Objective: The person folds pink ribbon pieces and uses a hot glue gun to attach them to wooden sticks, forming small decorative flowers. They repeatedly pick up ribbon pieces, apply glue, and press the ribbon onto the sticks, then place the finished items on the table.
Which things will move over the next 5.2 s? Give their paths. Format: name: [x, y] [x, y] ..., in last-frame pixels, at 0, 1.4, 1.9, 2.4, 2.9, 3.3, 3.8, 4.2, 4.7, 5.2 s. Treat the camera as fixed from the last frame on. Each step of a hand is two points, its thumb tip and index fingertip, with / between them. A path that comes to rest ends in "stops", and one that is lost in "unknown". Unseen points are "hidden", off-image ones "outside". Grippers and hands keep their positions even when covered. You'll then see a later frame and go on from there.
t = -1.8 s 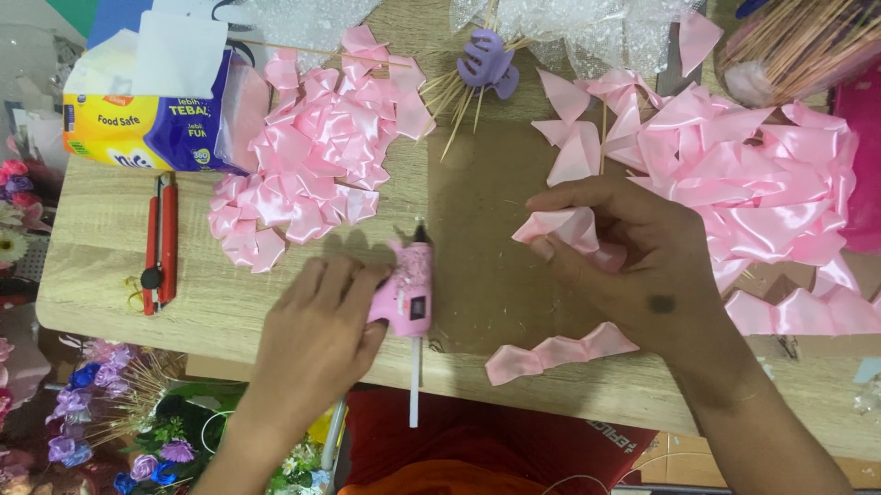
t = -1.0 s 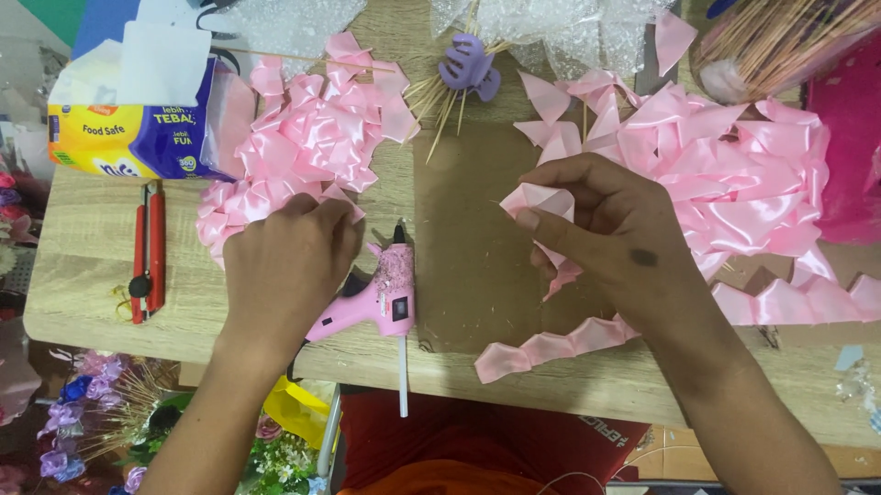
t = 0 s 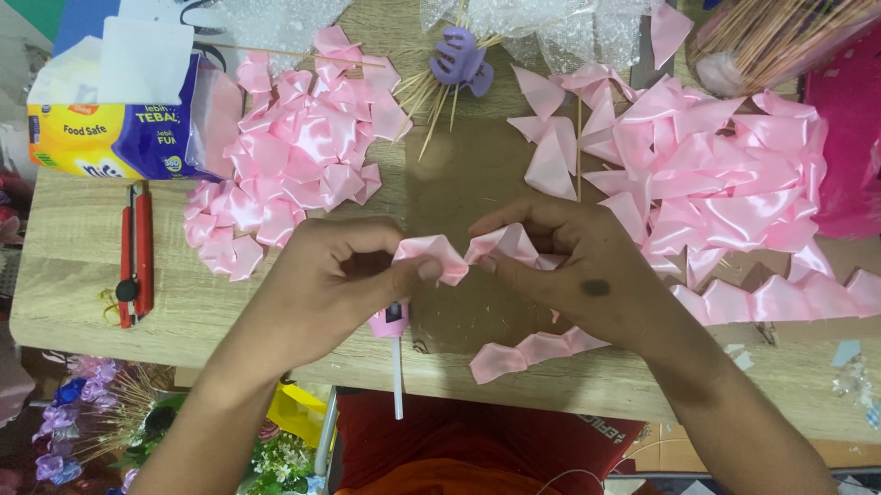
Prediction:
short strip of pink ribbon petals: [516, 247] [521, 243] [519, 240] [496, 213] [467, 197] [462, 205] [478, 228] [515, 240] [554, 254] [545, 248]
folded pink ribbon petal: [431, 256] [453, 232] [456, 222] [407, 181] [360, 161] [364, 171] [409, 194] [458, 224] [503, 202] [492, 212]
left hand: [434, 269]/[451, 265] [462, 238]/[404, 280] [474, 231]/[431, 270] [447, 207]/[440, 234] [400, 178]/[401, 206] [403, 192]/[401, 215] [445, 223]/[438, 249] [476, 248]/[490, 276] [337, 183]/[324, 207] [334, 173]/[332, 189]
right hand: [479, 257]/[474, 240] [481, 258]/[473, 237] [492, 250]/[502, 180] [533, 203]/[501, 176] [525, 232]/[513, 196] [536, 223]/[501, 194] [501, 247]/[487, 210] [488, 264]/[479, 227] [520, 229]/[508, 181] [519, 238]/[492, 226]

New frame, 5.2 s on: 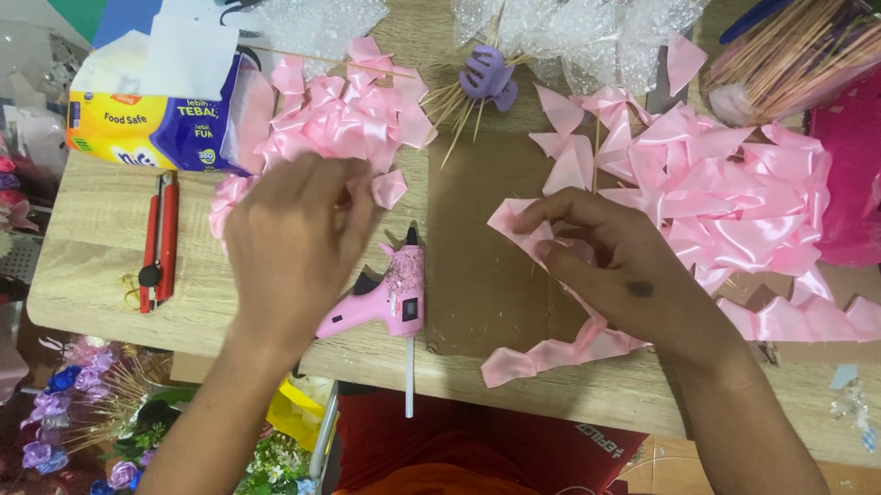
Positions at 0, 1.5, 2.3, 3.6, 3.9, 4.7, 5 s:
pink hot glue gun: [396, 294] [428, 327] [431, 320] [463, 265] stops
short strip of pink ribbon petals: [567, 257] [552, 273] [556, 278] [551, 267] [559, 242] stops
folded pink ribbon petal: [518, 220] [507, 256] [510, 259] [539, 235] [518, 261] [508, 217] [512, 220]
left hand: [371, 175]/[366, 190] [416, 334]/[415, 319] [418, 325]/[414, 319] [530, 279]/[500, 242] [489, 276]/[479, 270] [498, 232]/[478, 221] [518, 251]/[483, 220]
right hand: [542, 246]/[516, 234] [520, 273]/[501, 264] [519, 273]/[498, 271] [546, 259]/[543, 241] [555, 256]/[570, 239] [541, 268]/[578, 247] [546, 264]/[581, 256]

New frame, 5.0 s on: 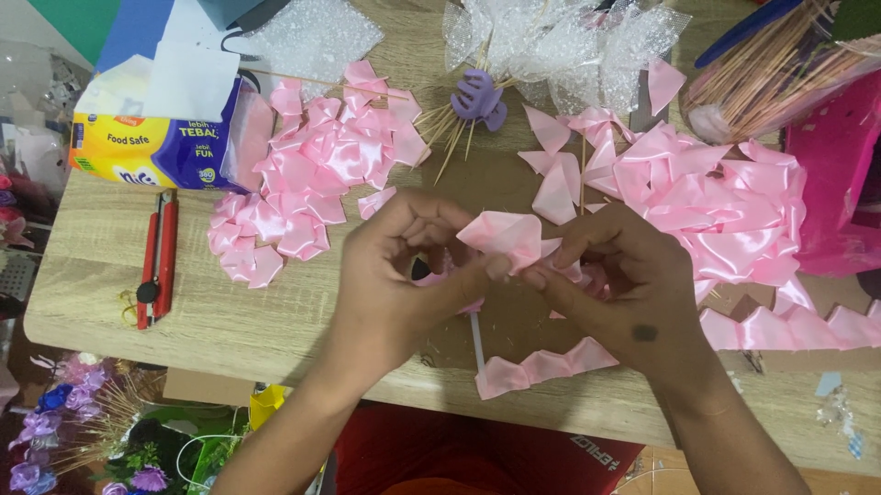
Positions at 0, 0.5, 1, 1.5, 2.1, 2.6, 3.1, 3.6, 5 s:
pink hot glue gun: [447, 275] [447, 275] [447, 275] [447, 275] [447, 275] [447, 275] [447, 275] [447, 275] [403, 254]
short strip of pink ribbon petals: [540, 250] [540, 254] [541, 251] [542, 249] [545, 241] [606, 262] [564, 281] [562, 288] [532, 282]
folded pink ribbon petal: [498, 234] [496, 238] [497, 233] [497, 227] [502, 219] [619, 209] [547, 225] [544, 241] hidden
folded pink ribbon petal: [374, 203] [374, 203] [374, 203] [374, 203] [374, 203] [386, 208] [397, 212] [583, 231] [547, 273]
left hand: [504, 264]/[470, 234] [518, 262]/[467, 252] [507, 254]/[500, 226] [523, 252]/[520, 265] [529, 253]/[532, 247] [449, 223]/[452, 231] [406, 226]/[391, 219] [495, 318]/[467, 237] [474, 270]/[455, 218]
right hand: [532, 276]/[564, 267] [530, 277]/[579, 213] [531, 268]/[569, 203] [534, 265]/[572, 206] [542, 261]/[554, 210] [605, 214]/[597, 192] [559, 239]/[538, 244] [561, 232]/[540, 232] [503, 271]/[484, 271]

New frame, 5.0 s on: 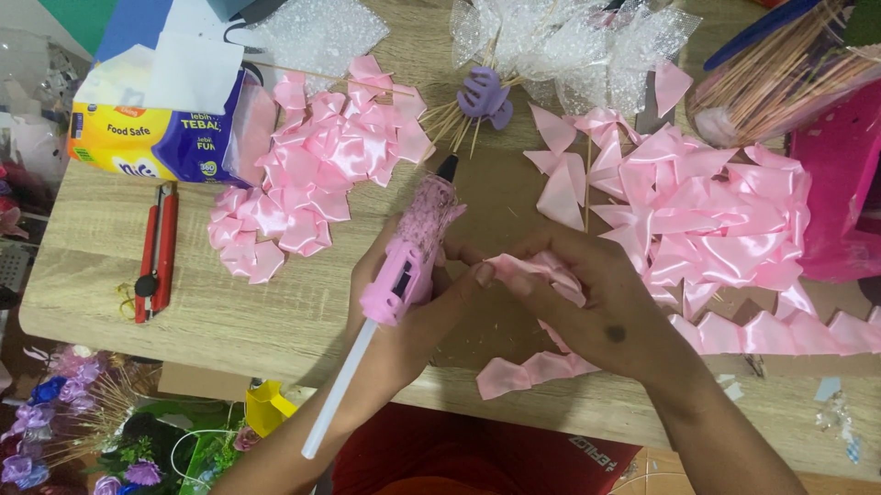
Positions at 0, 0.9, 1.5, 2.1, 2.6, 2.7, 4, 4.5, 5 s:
pink hot glue gun: [410, 252] [456, 322] [443, 319] [455, 255] [444, 278] stops
short strip of pink ribbon petals: [540, 282] [559, 297] [561, 302] [562, 287] [574, 318] [527, 387] outside outside outside
folded pink ribbon petal: [557, 272] [595, 273] [600, 272] [613, 264] hidden hidden outside outside outside
left hand: [481, 268]/[462, 216] [506, 339]/[443, 326] [492, 333]/[429, 325] [478, 290]/[448, 217] [508, 296]/[510, 286] [454, 335]/[472, 320] outside outside outside
right hand: [511, 270]/[491, 269] [536, 254]/[522, 254] [539, 253]/[542, 257] [553, 239]/[539, 233] outside/[723, 209] unknown

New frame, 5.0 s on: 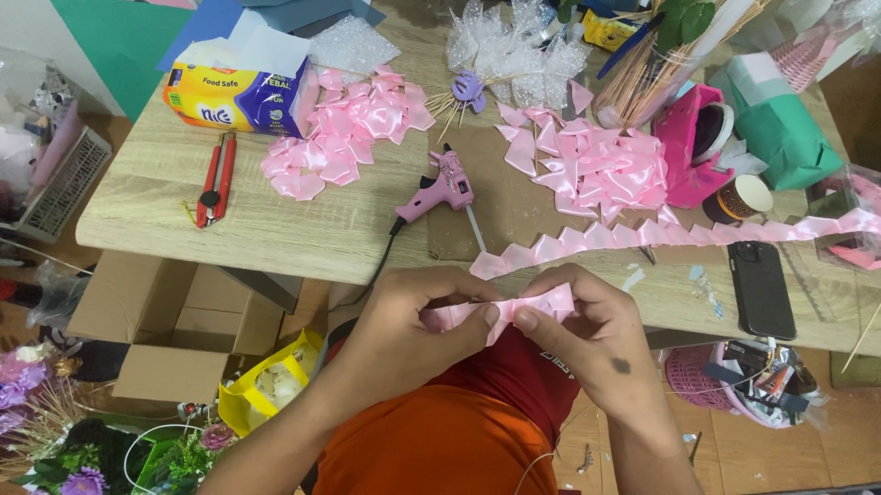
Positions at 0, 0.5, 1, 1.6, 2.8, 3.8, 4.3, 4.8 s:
short strip of pink ribbon petals: [475, 315] [478, 319] [476, 316] [476, 317] [466, 247] [529, 210] [603, 184] [609, 146]
folded pink ribbon petal: [544, 304] [544, 305] [546, 304] [546, 302] [569, 286] hidden hidden hidden
left hand: [493, 312]/[501, 313] [494, 317]/[497, 322] [494, 310]/[498, 310] [498, 313]/[497, 316] [419, 237]/[416, 229] [500, 248]/[494, 220] [389, 136]/[388, 149] [429, 93]/[440, 95]
right hand: [518, 314]/[523, 305] [515, 312]/[511, 317] [526, 313]/[511, 308] [518, 310]/[512, 313] [538, 285]/[556, 252] [571, 231]/[550, 211] [637, 173]/[620, 161] [641, 136]/[641, 119]

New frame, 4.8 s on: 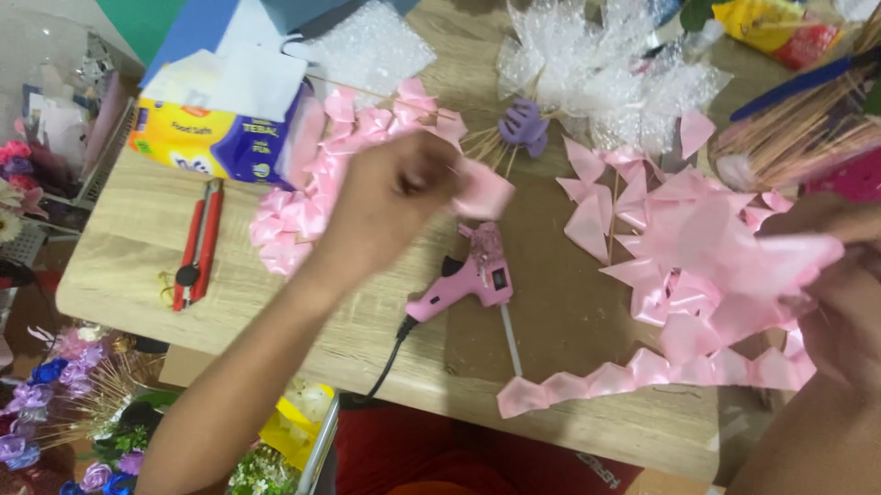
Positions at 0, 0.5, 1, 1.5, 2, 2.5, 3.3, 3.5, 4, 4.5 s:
short strip of pink ribbon petals: [730, 268] [731, 307] [729, 285] [721, 280] [707, 295] [697, 283] [706, 282] [707, 280] [709, 281] [727, 284]
folded pink ribbon petal: [480, 190] [548, 258] stops
folded pink ribbon petal: hidden hidden hidden hidden hidden hidden [455, 154] [439, 148] [421, 128] [578, 287]
left hand: [452, 179]/[469, 180] [459, 165]/[468, 173] [448, 171]/[440, 167] [428, 157]/[417, 164] [534, 238]/[527, 240] [438, 136]/[426, 151] [452, 135]/[456, 137] [434, 151]/[440, 139] [427, 119]/[427, 132] [509, 247]/[509, 249]
right hand: [791, 265]/[800, 244] [824, 288]/[815, 278] [810, 283]/[804, 263] [798, 276]/[802, 261] [774, 265]/[773, 256] [769, 265]/[770, 240] [778, 266]/[781, 235] [779, 266]/[783, 235] [785, 266]/[785, 235] [815, 274]/[824, 245]

